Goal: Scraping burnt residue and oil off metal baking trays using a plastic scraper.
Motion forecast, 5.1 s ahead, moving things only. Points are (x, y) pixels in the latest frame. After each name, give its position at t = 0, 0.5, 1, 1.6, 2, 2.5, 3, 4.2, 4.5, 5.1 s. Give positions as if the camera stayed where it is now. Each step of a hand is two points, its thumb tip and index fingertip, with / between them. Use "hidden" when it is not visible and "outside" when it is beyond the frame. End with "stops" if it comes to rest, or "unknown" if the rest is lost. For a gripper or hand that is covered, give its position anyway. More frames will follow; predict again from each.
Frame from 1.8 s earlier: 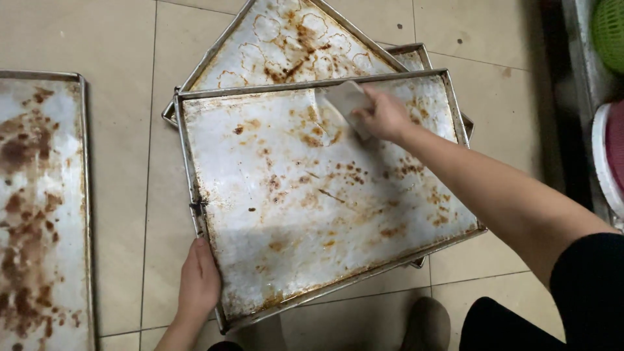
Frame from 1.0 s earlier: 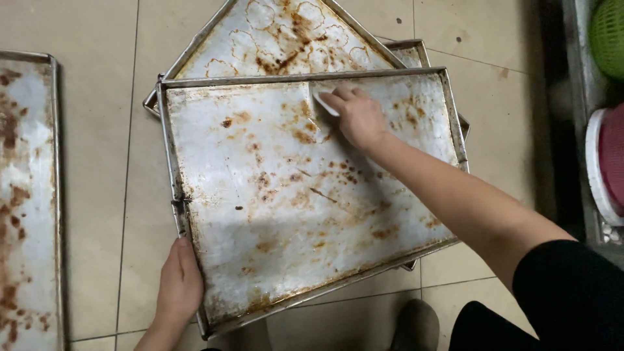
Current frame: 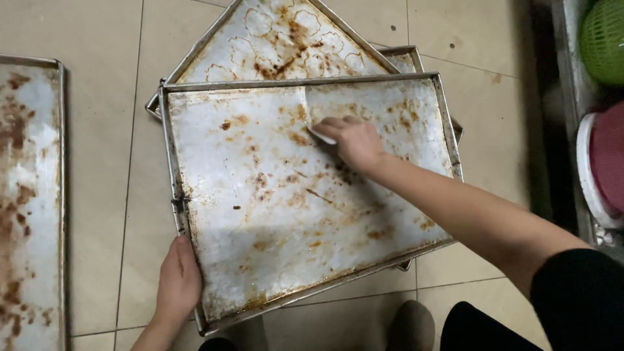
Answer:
white plastic scraper: (323, 136) (324, 143) (322, 108) (311, 138) (279, 103) (271, 133) (295, 95) (353, 88) (346, 153) (381, 91)
metal baking tray with brown specks and a crease: (305, 190) (309, 191) (316, 189) (317, 188) (316, 184) (304, 178) (305, 184) (304, 187) (301, 185) (295, 174)
left hand: (184, 243)/(199, 250) (186, 245)/(199, 250) (189, 241)/(206, 251) (192, 237)/(206, 239) (190, 241)/(203, 248) (177, 241)/(192, 248) (183, 244)/(196, 249) (177, 247)/(186, 252) (173, 243)/(181, 250) (168, 233)/(177, 244)
right hand: (337, 133)/(313, 125) (328, 141)/(312, 142) (348, 109)/(315, 101) (328, 140)/(315, 130) (280, 116)/(262, 98) (286, 137)/(279, 123) (313, 100)/(297, 88) (373, 90)/(355, 84) (359, 152)/(349, 139) (401, 93)/(382, 84)

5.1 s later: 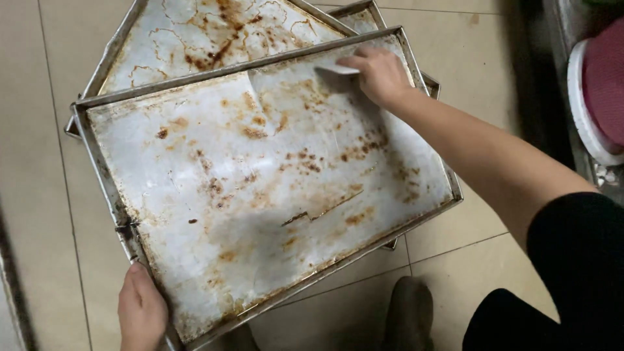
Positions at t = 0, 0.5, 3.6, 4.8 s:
white plastic scraper: (340, 69) (357, 221) (441, 190) (474, 176)
metal baking tray with brown specks and a crease: (268, 177) (260, 187) (260, 187) (284, 170)
left hand: (138, 271)/(155, 277) (133, 274)/(149, 273) (143, 291)/(163, 286) (175, 256)/(187, 263)
right hand: (363, 67)/(340, 61) (371, 220)/(358, 205) (453, 202)/(448, 192) (477, 193)/(477, 172)

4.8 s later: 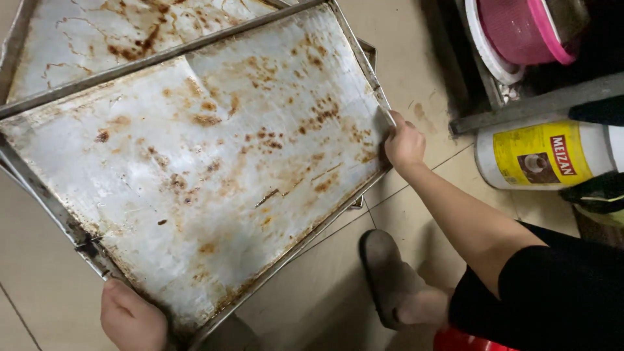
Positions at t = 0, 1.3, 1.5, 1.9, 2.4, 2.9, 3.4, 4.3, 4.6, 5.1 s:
white plastic scraper: (389, 118) (307, 132) (356, 87) (354, 85) (250, 197) (346, 63) (254, 178) (257, 106) (232, 171) (223, 86)
metal baking tray with brown specks and a crease: (210, 161) (211, 161) (201, 165) (212, 160) (209, 158) (217, 163) (217, 167) (212, 162) (215, 159) (221, 166)
left hand: (114, 286)/(133, 289) (109, 278)/(129, 278) (104, 276)/(123, 279) (116, 274)/(128, 281) (114, 269)/(129, 272) (110, 268)/(126, 271) (108, 267)/(133, 279) (103, 267)/(120, 270) (105, 267)/(121, 271) (106, 281)/(128, 283)
right hand: (396, 131)/(391, 113) (321, 150)/(313, 131) (367, 101)/(362, 80) (367, 105)/(354, 78) (271, 206)/(250, 189) (356, 76)/(348, 59) (280, 181)/(251, 168) (286, 114)/(255, 94) (257, 171)/(222, 163) (261, 96)/(224, 74)

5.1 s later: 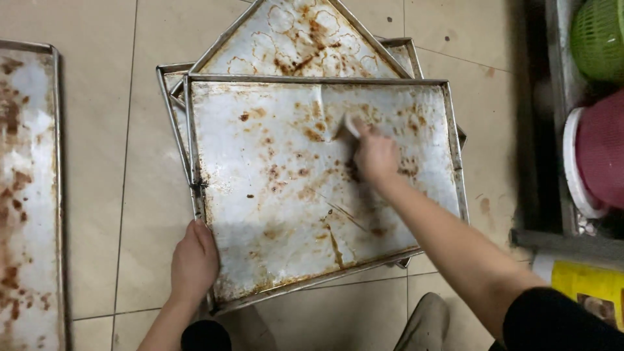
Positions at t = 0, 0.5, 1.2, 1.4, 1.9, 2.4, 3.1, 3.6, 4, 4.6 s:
white plastic scraper: (352, 125) (290, 135) (279, 243) (284, 246) (213, 101) (222, 183) (229, 141) (235, 153) (224, 140) (284, 182)
left hand: (202, 225)/(209, 236) (203, 223)/(211, 228) (199, 223)/(208, 231) (201, 223)/(213, 235) (206, 228)/(213, 238) (196, 217)/(212, 231) (206, 218)/(213, 226) (207, 220)/(213, 222) (209, 222)/(214, 227) (204, 215)/(223, 220)
right hand: (377, 145)/(357, 117) (307, 141)/(281, 129) (291, 249)/(267, 238) (304, 248)/(275, 239) (237, 105)/(207, 92) (247, 180)/(217, 183) (232, 154)/(215, 158) (233, 170)/(227, 175) (221, 158)/(218, 161) (278, 195)/(279, 199)

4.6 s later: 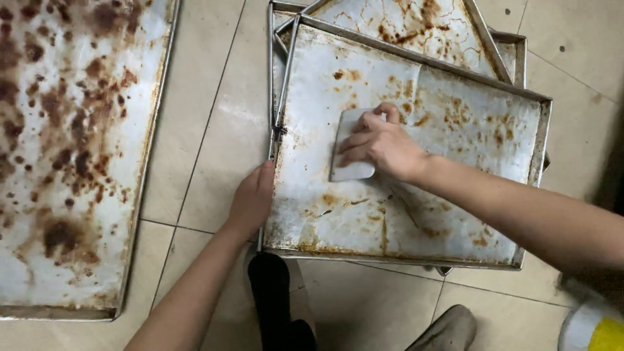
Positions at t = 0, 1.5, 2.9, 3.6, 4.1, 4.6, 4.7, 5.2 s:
white plastic scraper: (355, 145) (291, 184) (366, 208) (379, 193) (325, 83) (383, 202) (381, 185) (336, 46)
metal baking tray with brown specks and a crease: (403, 151) (406, 144) (395, 144) (393, 143) (396, 144) (387, 138) (388, 141) (398, 144)
left hand: (269, 162)/(280, 171) (251, 149)/(270, 158) (254, 151)/(265, 156) (258, 153)/(261, 156) (257, 157)/(269, 173) (254, 147)/(255, 154) (257, 152)/(256, 156) (258, 160)/(267, 172)
right hand: (346, 157)/(344, 161) (279, 200)/(276, 205) (365, 229)/(360, 230) (367, 206)/(364, 210) (315, 89)/(312, 91) (374, 205)/(367, 211) (373, 193)/(368, 191) (357, 53)/(339, 39)

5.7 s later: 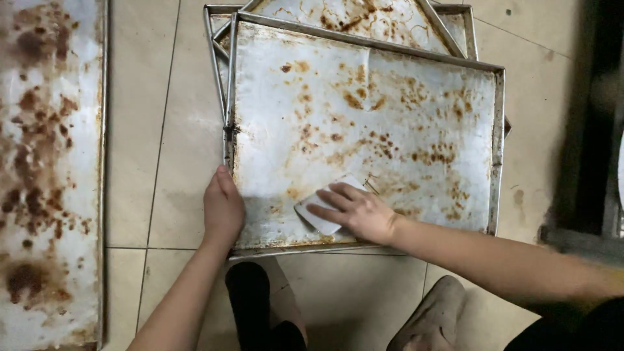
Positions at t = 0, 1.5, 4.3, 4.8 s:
white plastic scraper: (329, 207) (382, 185) outside outside
metal baking tray with brown specks and a crease: (363, 139) (359, 151) (425, 178) (425, 178)
left hand: (222, 168)/(233, 169) (236, 165)/(239, 177) unknown
right hand: (333, 218)/(308, 207) (383, 186)/(392, 171) outside outside

